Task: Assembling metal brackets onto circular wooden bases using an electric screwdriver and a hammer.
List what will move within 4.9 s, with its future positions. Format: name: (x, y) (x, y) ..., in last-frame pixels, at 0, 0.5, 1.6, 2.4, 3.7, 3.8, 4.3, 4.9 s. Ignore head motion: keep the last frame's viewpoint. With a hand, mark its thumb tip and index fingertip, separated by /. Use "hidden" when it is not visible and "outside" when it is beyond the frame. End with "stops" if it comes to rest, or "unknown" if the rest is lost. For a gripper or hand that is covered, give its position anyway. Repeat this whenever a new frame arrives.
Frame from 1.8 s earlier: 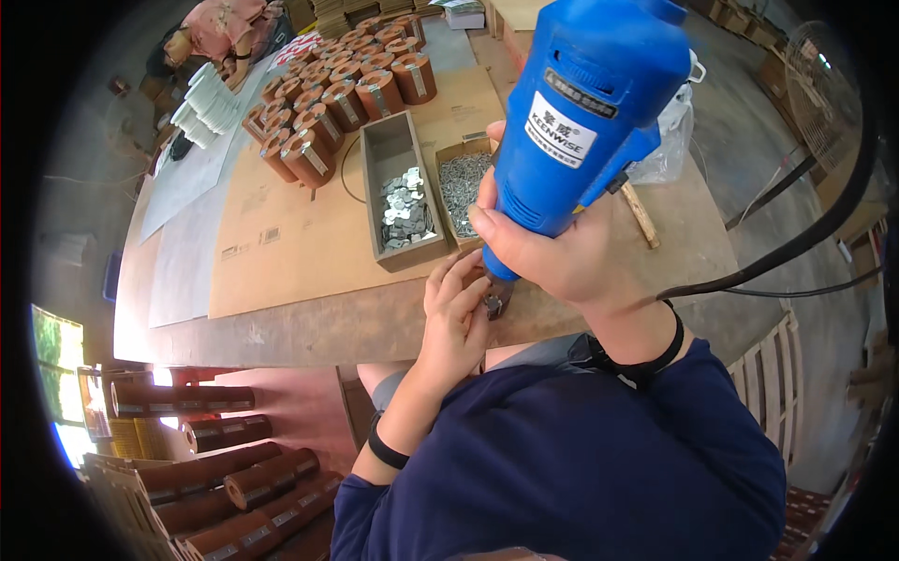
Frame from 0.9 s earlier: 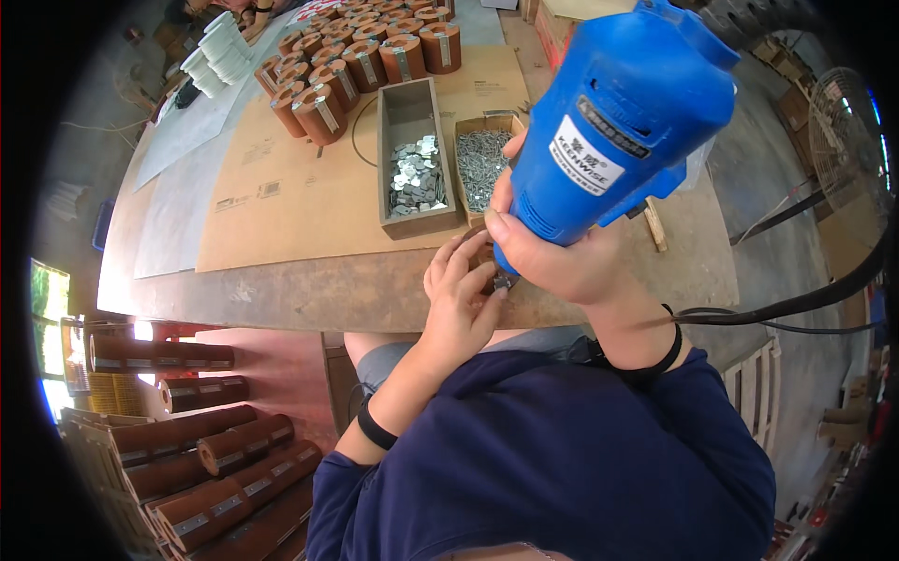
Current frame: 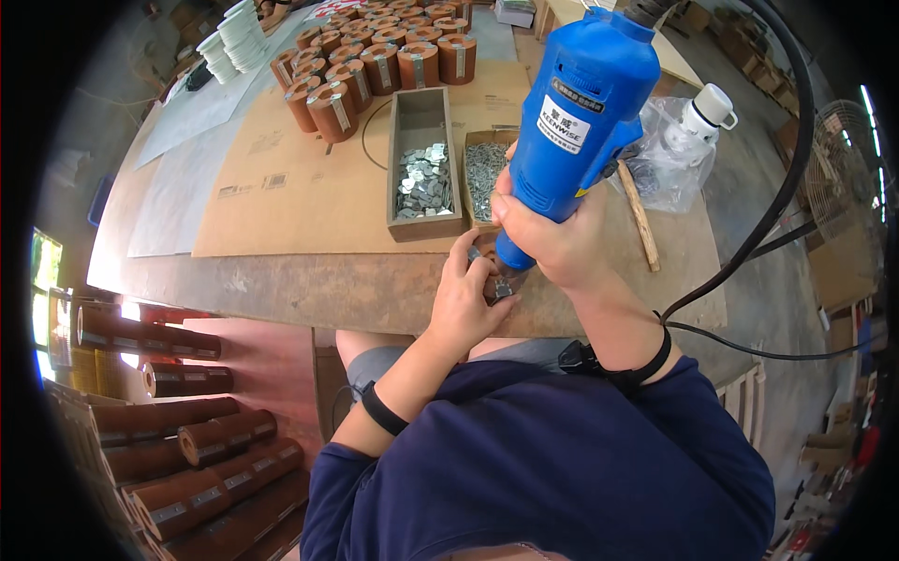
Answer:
blue electric screwdriver: (569, 137) (599, 162) (602, 239) (602, 234) (604, 240) (606, 241) (621, 252) (620, 251)
left hand: (512, 301)/(493, 276) (512, 300)/(493, 275) (491, 297)/(482, 236) (481, 296)/(455, 245) (477, 293)/(448, 248) (479, 296)/(450, 245) (490, 305)/(456, 258) (491, 304)/(454, 253)
right hand: (500, 198)/(514, 148) (529, 208)/(541, 148) (598, 221)/(599, 227) (595, 221)/(598, 228) (602, 223)/(605, 226) (604, 224)/(607, 226) (620, 230)/(618, 236) (620, 226)/(619, 232)

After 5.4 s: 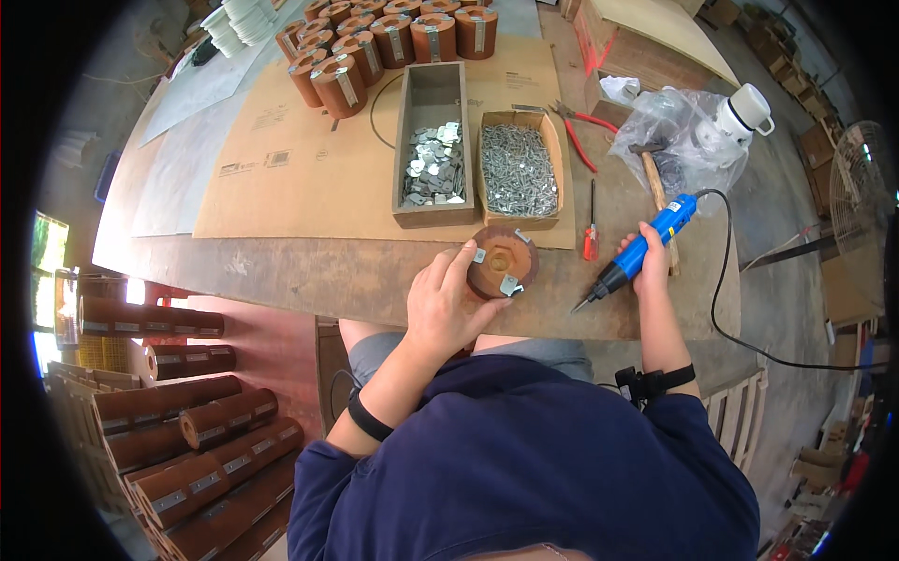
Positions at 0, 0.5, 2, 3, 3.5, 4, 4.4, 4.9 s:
blue electric screwdriver: (641, 250) (641, 246) (628, 213) stops
brown cylindrical wooden base: (501, 262) (503, 263) (496, 277) (501, 283) (476, 282) (484, 278) (493, 265) (491, 266)
red-handled screwdriver: (591, 231) (591, 231) (648, 211) (610, 248) (613, 253) (594, 235) (582, 220) (582, 220)
left hand: (499, 303)/(474, 241) (511, 298)/(508, 260) (498, 312)/(491, 287) (502, 323)/(500, 285) (494, 318)/(471, 293) (478, 320)/(479, 287) (507, 301)/(485, 261) (433, 167)/(433, 156)
right hand: (643, 224)/(638, 228) (640, 222)/(638, 227) (632, 203)/(645, 190) (643, 218)/(621, 232) (606, 255)/(609, 245) (585, 249)/(580, 241) (600, 224)/(600, 219) (625, 236)/(645, 215)

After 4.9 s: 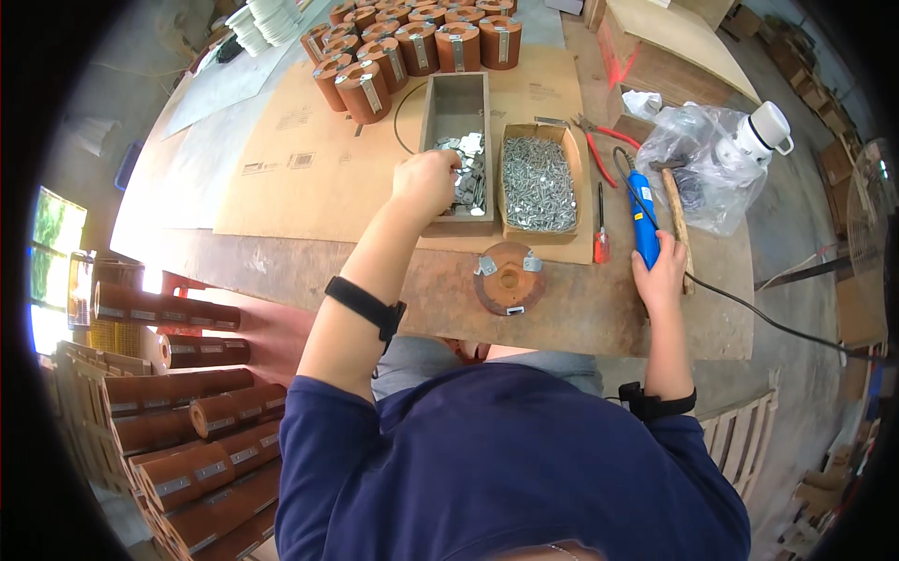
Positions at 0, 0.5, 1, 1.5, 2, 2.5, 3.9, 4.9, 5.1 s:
small metal bracket: hidden hidden hidden hidden hidden (482, 248) (441, 165) hidden hidden
left hand: (454, 177)/(455, 166) (448, 188)/(447, 178) (458, 197)/(453, 182) (456, 189)/(455, 190) (493, 291)/(499, 285) (483, 261)/(485, 232) (440, 157)/(433, 157) (503, 294)/(513, 281) (503, 306)/(512, 297)

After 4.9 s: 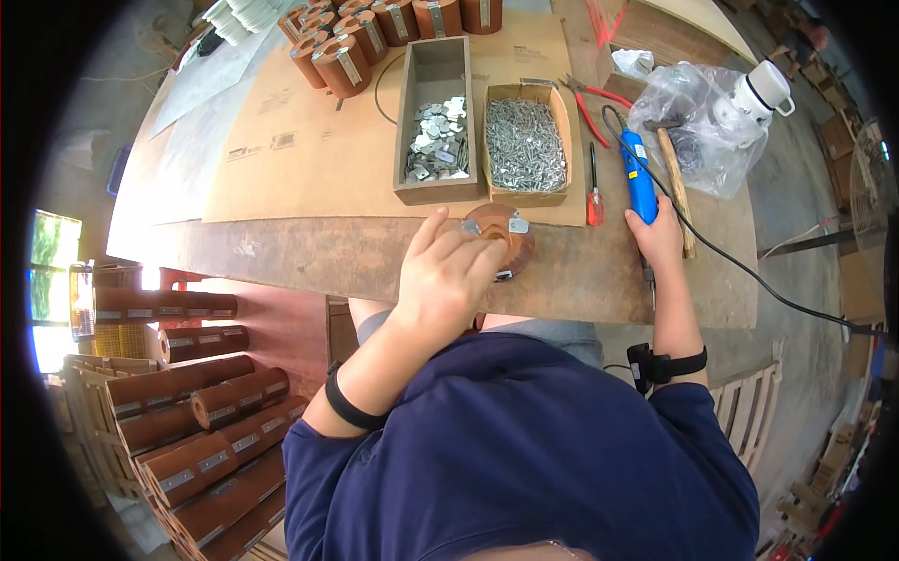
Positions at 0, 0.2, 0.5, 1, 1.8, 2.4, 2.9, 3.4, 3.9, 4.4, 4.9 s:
blue electric screwdriver: (642, 194) (642, 194) (642, 194) (642, 194) (642, 194) (642, 194) (642, 194) (642, 194) (647, 200) (748, 221) (740, 272)
small silver screw: hidden hidden hidden hidden hidden hidden hidden hidden hidden (511, 262) (495, 280)
left hand: (489, 259)/(499, 245) (491, 272)/(499, 262) (496, 275)/(498, 265) (497, 285)/(492, 258) (499, 283)/(497, 258) (502, 286)/(496, 255) (526, 163)/(524, 140) (526, 184)/(519, 174) (514, 171)/(514, 164) (498, 280)/(507, 275) (486, 288)/(497, 285)

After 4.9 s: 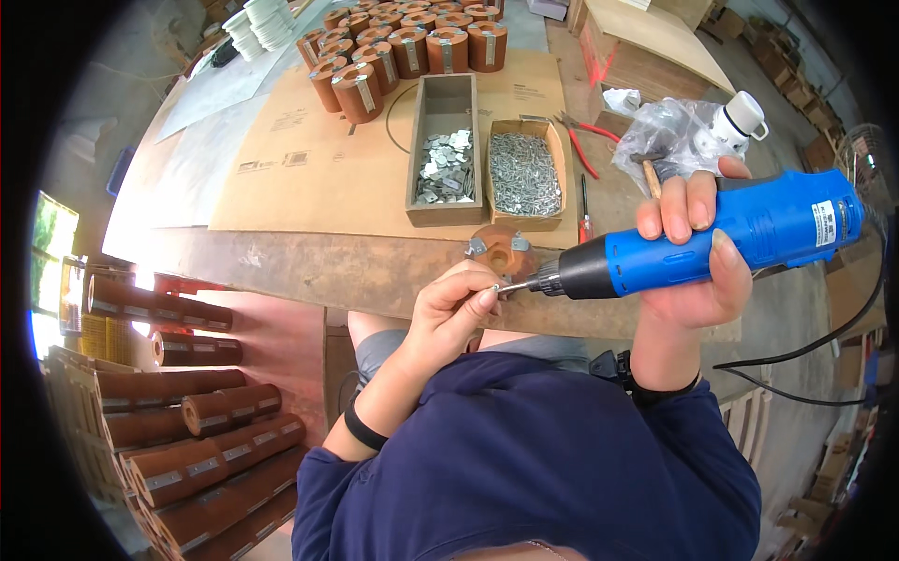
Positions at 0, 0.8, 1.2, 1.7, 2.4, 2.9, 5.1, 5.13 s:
blue electric screwdriver: (702, 238) (699, 221) (658, 176) (633, 168) (563, 128) (559, 129) (653, 250) (653, 250)
brown cylindrical wooden base: (500, 255) (500, 255) (500, 255) (496, 261) (503, 265) (503, 262) (482, 260) (481, 259)
left hand: (493, 295)/(502, 293) (511, 297)/(511, 287) (508, 303)/(512, 271) (514, 306)/(512, 266) (519, 298)/(506, 261) (517, 294)/(502, 267) (499, 300)/(482, 223) (499, 299)/(479, 221)
right hand: (723, 252)/(734, 148) (670, 235)/(686, 132) (568, 212)/(598, 137) (535, 219)/(564, 136) (495, 204)/(510, 139) (491, 203)/(505, 147) (657, 231)/(652, 234) (657, 232)/(652, 235)

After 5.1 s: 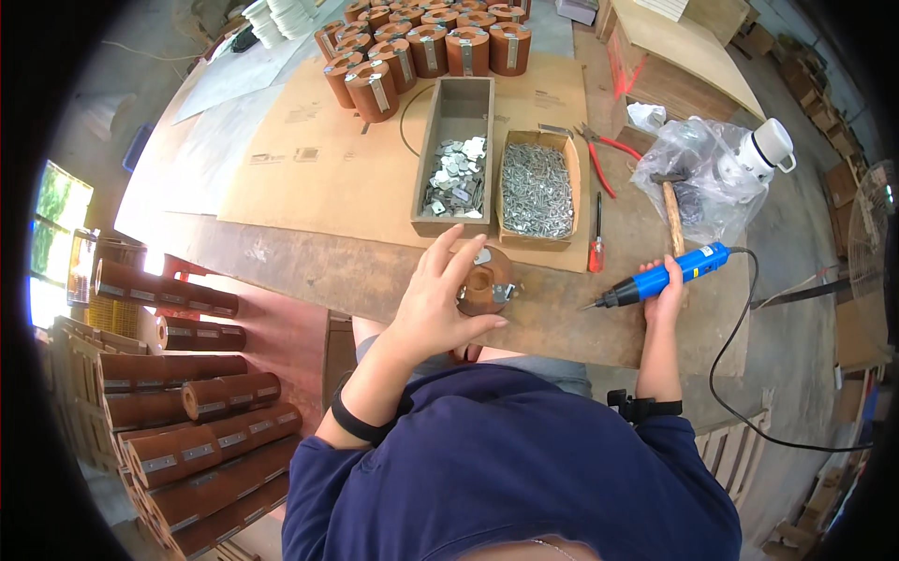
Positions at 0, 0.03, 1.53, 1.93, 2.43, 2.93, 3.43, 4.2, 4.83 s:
brown cylindrical wooden base: (482, 282) (481, 281) (352, 110) (403, 77) (521, 62) (539, 61) stops
brown cylindrical wooden base: hidden hidden hidden hidden hidden hidden hidden (193, 396) (434, 277)
left hand: (498, 321)/(486, 241) (498, 320)/(483, 240) (362, 136)/(343, 104) (411, 93)/(397, 71) (526, 81)/(523, 53) (531, 68)/(533, 40) (417, 85)/(387, 39) (197, 381)/(187, 390) (428, 312)/(407, 291)
right hand: (669, 256)/(663, 258) (669, 256)/(664, 258) (665, 261)/(661, 264) (667, 268)/(664, 270) (662, 275)/(665, 270) (657, 279)/(662, 269) (674, 263)/(665, 262) (676, 253)/(670, 255) (667, 256)/(663, 258)

